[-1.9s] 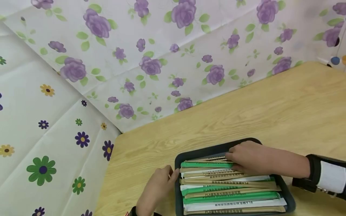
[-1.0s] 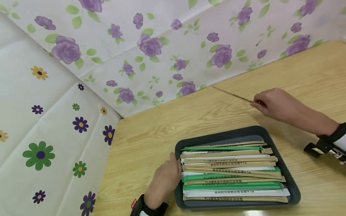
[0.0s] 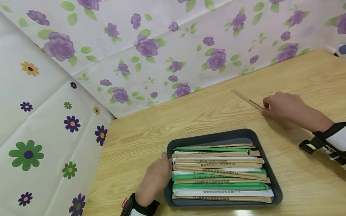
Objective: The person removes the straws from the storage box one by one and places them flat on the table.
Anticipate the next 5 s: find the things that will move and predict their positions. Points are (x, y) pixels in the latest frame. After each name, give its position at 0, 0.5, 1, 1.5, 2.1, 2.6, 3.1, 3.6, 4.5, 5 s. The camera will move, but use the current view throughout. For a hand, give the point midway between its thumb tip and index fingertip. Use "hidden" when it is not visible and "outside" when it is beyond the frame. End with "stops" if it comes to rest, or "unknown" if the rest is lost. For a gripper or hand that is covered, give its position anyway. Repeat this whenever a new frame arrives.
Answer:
dark gray storage tray: (222, 170) (210, 170) (201, 172) stops
brown paper-wrapped straw: (259, 108) (240, 117) stops
brown paper-wrapped straw: hidden hidden (195, 157) (197, 156) (236, 113) (258, 114) (256, 119) stops
brown paper-wrapped straw: hidden hidden hidden hidden hidden hidden hidden (196, 164) (197, 159) (211, 141)
left hand: (167, 160) (164, 152) (159, 150) stops
right hand: (260, 112) (231, 125) (212, 162) (213, 165) (246, 124) (264, 120) (244, 120) (210, 169) (214, 166) (226, 150)

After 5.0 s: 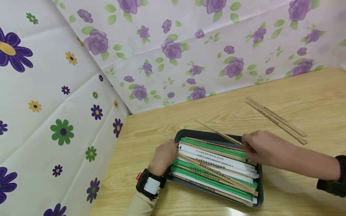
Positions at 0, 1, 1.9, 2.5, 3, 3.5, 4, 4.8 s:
brown paper-wrapped straw: (230, 139) (275, 121) (275, 118) (275, 118) (275, 118) hidden hidden hidden
white paper-wrapped straw: hidden hidden (213, 157) (213, 157) (209, 157) (247, 125) (272, 116) (266, 121)
right hand: (243, 148) (286, 126) (239, 141) (222, 167) (224, 165) (250, 129) (277, 124) (264, 124)

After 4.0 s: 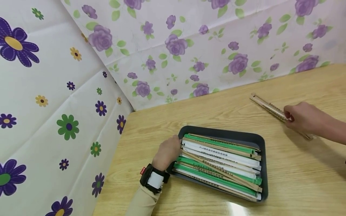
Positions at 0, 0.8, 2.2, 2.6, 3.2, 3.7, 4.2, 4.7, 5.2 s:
white paper-wrapped straw: hidden hidden (215, 140) (243, 122) (271, 116) (283, 114) (277, 112) stops
right hand: (281, 121) (268, 121) (241, 151) (259, 131) unknown

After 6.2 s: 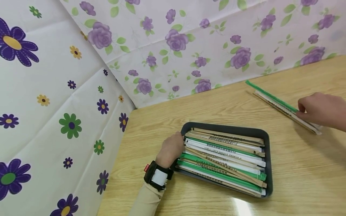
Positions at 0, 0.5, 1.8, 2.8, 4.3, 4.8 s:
green paper-wrapped straw: (279, 101) (286, 106) (292, 109) stops
brown paper-wrapped straw: hidden hidden (223, 139) (221, 141) hidden (283, 118)
right hand: (295, 115) (301, 119) (241, 131) (233, 149) unknown

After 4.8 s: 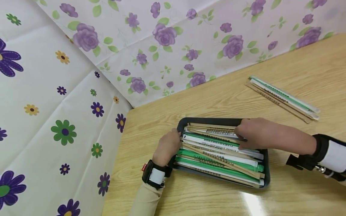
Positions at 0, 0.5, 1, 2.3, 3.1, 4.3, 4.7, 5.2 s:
green paper-wrapped straw: (217, 140) (219, 135) (219, 126) (274, 95) stops
brown paper-wrapped straw: hidden hidden hidden (222, 135) (220, 135) (251, 96) (275, 95) (275, 101)
right hand: (237, 145) (236, 143) (239, 133) (287, 101) (241, 132) (265, 105) (281, 102) (283, 101)

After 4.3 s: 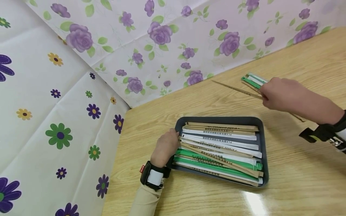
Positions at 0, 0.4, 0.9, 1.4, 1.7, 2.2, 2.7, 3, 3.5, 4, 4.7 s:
brown paper-wrapped straw: (249, 94) (273, 92) (272, 98) stops
white paper-wrapped straw: (219, 134) (219, 134) (219, 134) (219, 134) (219, 134) (216, 133) (232, 102) (259, 90) (264, 92) (269, 93) (269, 93)
right hand: (263, 102) (278, 99) (280, 98) (248, 115) (237, 131) (236, 135) (252, 110) (274, 97) unknown

